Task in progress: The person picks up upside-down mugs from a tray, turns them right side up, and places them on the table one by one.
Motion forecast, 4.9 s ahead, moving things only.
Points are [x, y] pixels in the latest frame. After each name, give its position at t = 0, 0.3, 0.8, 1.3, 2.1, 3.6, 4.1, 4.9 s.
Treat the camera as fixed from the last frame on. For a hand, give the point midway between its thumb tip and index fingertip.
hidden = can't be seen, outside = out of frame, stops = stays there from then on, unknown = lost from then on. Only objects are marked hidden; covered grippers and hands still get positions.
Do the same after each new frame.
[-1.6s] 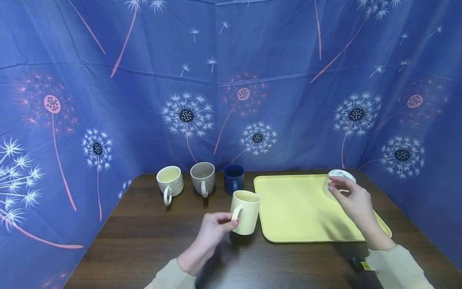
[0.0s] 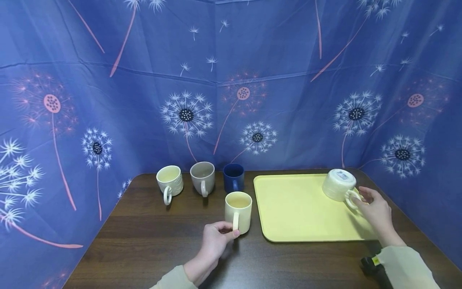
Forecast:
white embossed mug: [339, 185] [339, 185] [339, 185] [339, 186] [338, 186] [337, 196] [335, 195] [324, 197]
left hand: [243, 232] [243, 235] [246, 244] [246, 244] [239, 234] [236, 223] [238, 216] [246, 207]
right hand: [364, 193] [364, 196] [366, 203] [366, 203] [367, 195] [355, 178] [352, 175] [342, 173]

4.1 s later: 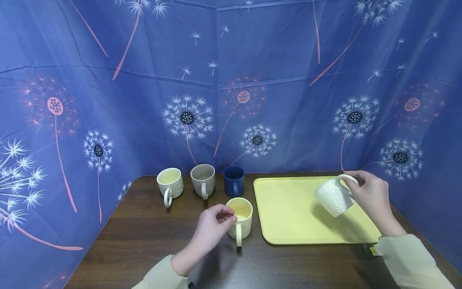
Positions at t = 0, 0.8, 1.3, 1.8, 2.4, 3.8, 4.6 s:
white embossed mug: [335, 197] [324, 199] [317, 202] [304, 209] [291, 215] [272, 225] [265, 223]
left hand: [239, 218] [246, 209] [252, 205] [263, 199] [272, 199] [275, 204] [264, 203]
right hand: [351, 177] [341, 174] [331, 177] [317, 182] [299, 191] [276, 200] [281, 200]

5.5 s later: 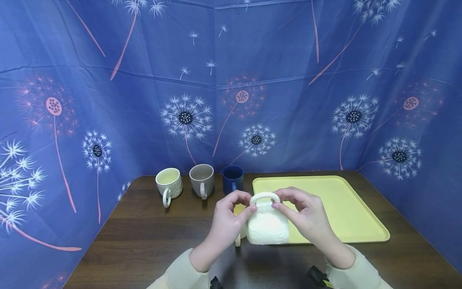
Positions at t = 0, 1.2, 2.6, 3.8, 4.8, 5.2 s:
white embossed mug: [268, 224] [277, 231] [281, 236] [261, 207] [223, 190] [213, 194]
left hand: [260, 205] [260, 209] [269, 229] [242, 218] [211, 215] [202, 219]
right hand: [279, 204] [276, 209] [272, 222] [285, 203] [290, 206] [291, 209]

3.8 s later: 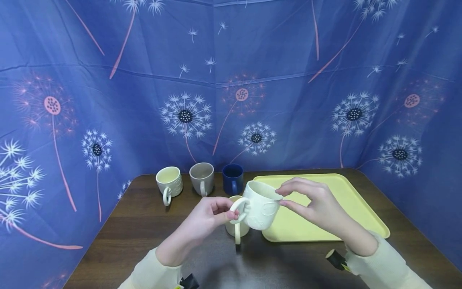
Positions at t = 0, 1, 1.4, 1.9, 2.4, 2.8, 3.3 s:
white embossed mug: [261, 206] [223, 188] [213, 192] [201, 200] [201, 209] [201, 213] [202, 215]
left hand: [242, 217] [211, 213] [202, 218] [196, 225] [198, 234] [200, 238] [204, 246]
right hand: [285, 201] [290, 204] [291, 207] [291, 211] stops

